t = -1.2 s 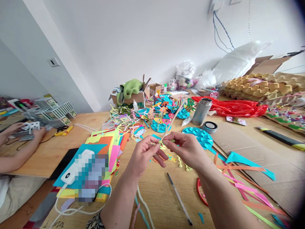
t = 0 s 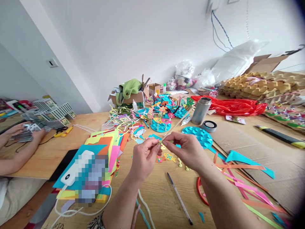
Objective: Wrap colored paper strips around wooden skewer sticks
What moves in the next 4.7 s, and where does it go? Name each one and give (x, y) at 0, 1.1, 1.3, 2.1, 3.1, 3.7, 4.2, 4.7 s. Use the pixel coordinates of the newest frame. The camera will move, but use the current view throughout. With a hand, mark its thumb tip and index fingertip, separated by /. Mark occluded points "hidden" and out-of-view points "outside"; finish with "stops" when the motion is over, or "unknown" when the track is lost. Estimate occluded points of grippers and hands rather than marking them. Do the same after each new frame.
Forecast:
wooden skewer stick: (172, 128) (172, 129) (171, 128) (169, 132) (169, 132) (170, 132) (162, 131) (163, 130)
yellow-green pipe cleaner: (161, 143) (161, 141) (160, 142) (159, 154) (161, 146) (162, 147) (160, 142) (160, 142)

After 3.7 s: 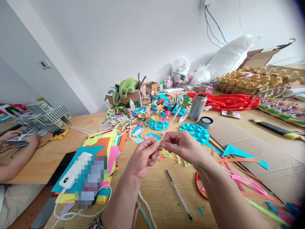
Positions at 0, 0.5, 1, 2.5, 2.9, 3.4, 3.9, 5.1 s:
wooden skewer stick: (166, 130) (159, 129) (159, 129) (160, 128) (161, 129) (162, 130) (164, 130) (183, 124)
yellow-green pipe cleaner: (159, 145) (157, 140) (157, 141) (157, 141) (157, 143) (158, 144) (157, 148) (164, 166)
left hand: (161, 143)/(159, 149) (158, 140)/(156, 143) (159, 142)/(157, 144) (159, 139)/(155, 146) (160, 139)/(157, 147) (161, 140)/(157, 147) (160, 138)/(162, 142) (170, 150)/(170, 158)
right hand: (159, 144)/(161, 148) (157, 140)/(159, 143) (158, 138)/(159, 141) (156, 134)/(159, 143) (155, 135)/(161, 144) (155, 134)/(161, 143) (158, 132)/(163, 140) (182, 119)/(182, 125)

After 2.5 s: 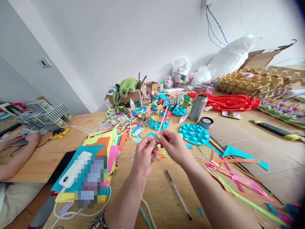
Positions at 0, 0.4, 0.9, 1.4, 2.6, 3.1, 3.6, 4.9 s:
wooden skewer stick: (160, 128) (162, 129) (163, 130) (164, 130) (183, 124) (154, 184) stops
yellow-green pipe cleaner: (157, 141) (158, 143) (158, 144) (157, 148) (164, 166) (148, 143) (144, 138) (139, 141)
left hand: (159, 139)/(155, 146) (161, 139)/(157, 147) (161, 140)/(157, 147) (160, 138)/(162, 142) (170, 150)/(170, 158) (149, 134)/(148, 138) (148, 133)/(147, 134) (140, 132)/(141, 135)
right hand: (156, 134)/(159, 143) (155, 135)/(161, 144) (155, 134)/(161, 143) (159, 132)/(163, 140) (183, 119)/(182, 125) (149, 162)/(156, 167) (148, 146)/(149, 150) (142, 150)/(145, 156)

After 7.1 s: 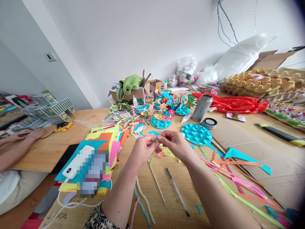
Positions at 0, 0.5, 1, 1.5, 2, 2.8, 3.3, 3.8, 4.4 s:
yellow-green pipe cleaner: (153, 153) (152, 154) (145, 139) (146, 133) (148, 139) (149, 136) (147, 131) (152, 128) (163, 129)
left hand: (165, 143)/(163, 144) (164, 144)/(161, 148) (143, 129)/(144, 130) (146, 129)/(148, 131) (153, 134)/(151, 136) (151, 133)/(150, 135) (156, 135)/(154, 136) (158, 139)/(156, 141) (162, 142)/(158, 139)
right hand: (156, 137)/(160, 143) (156, 136)/(161, 145) (154, 139)/(154, 139) (151, 142)/(151, 142) (152, 140)/(153, 138) (156, 134)/(157, 138) (153, 137)/(157, 141) (157, 135)/(157, 136) (160, 131)/(161, 135)

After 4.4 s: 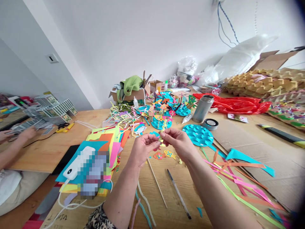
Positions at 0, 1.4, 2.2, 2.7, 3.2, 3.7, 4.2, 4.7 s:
yellow-green pipe cleaner: (163, 130) (168, 134) (190, 150) (187, 154) stops
pink pipe cleaner: (135, 213) (135, 213) (135, 213) (135, 213) (135, 213) (122, 228) (140, 162) (138, 141)
white pipe cleaner: (146, 201) (146, 201) (146, 201) (146, 201) (145, 192) (145, 181) stops
left hand: (162, 143)/(159, 140) (163, 144)/(161, 140) (147, 134)/(146, 129) (133, 128)/(131, 125) (133, 129)/(132, 125) (132, 129)/(132, 125) (138, 131)/(138, 128) (144, 132)/(146, 134)
right hand: (161, 132)/(162, 136) (172, 124)/(171, 129) (189, 153)/(197, 160) (157, 186)/(160, 189) (148, 204)/(152, 204) (145, 204)/(141, 202) (154, 163)/(159, 171) (154, 151)/(163, 160)

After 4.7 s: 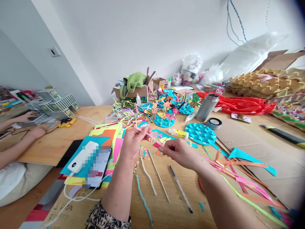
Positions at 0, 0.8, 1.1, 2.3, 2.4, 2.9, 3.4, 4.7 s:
wooden skewer stick: (159, 176) (159, 176) (159, 176) (160, 158) (163, 150) (164, 132) (156, 126) (161, 131)
pink pipe cleaner: (150, 136) (154, 138) (159, 139) (151, 153) (152, 160) (153, 159) (156, 152) (178, 145)
left hand: (150, 128)/(152, 131) (141, 122)/(147, 125) (144, 123)/(150, 127) (149, 126)/(154, 132) (154, 130)/(157, 140) (155, 132)/(159, 141) (155, 128)/(160, 131) (159, 135)/(160, 127)
right hand: (159, 148)/(168, 156) (166, 148)/(167, 156) (171, 147)/(167, 152) (164, 164)/(165, 170) (164, 155)/(165, 161) (165, 131)/(165, 139) (151, 137)/(152, 141) (167, 133)/(167, 132)

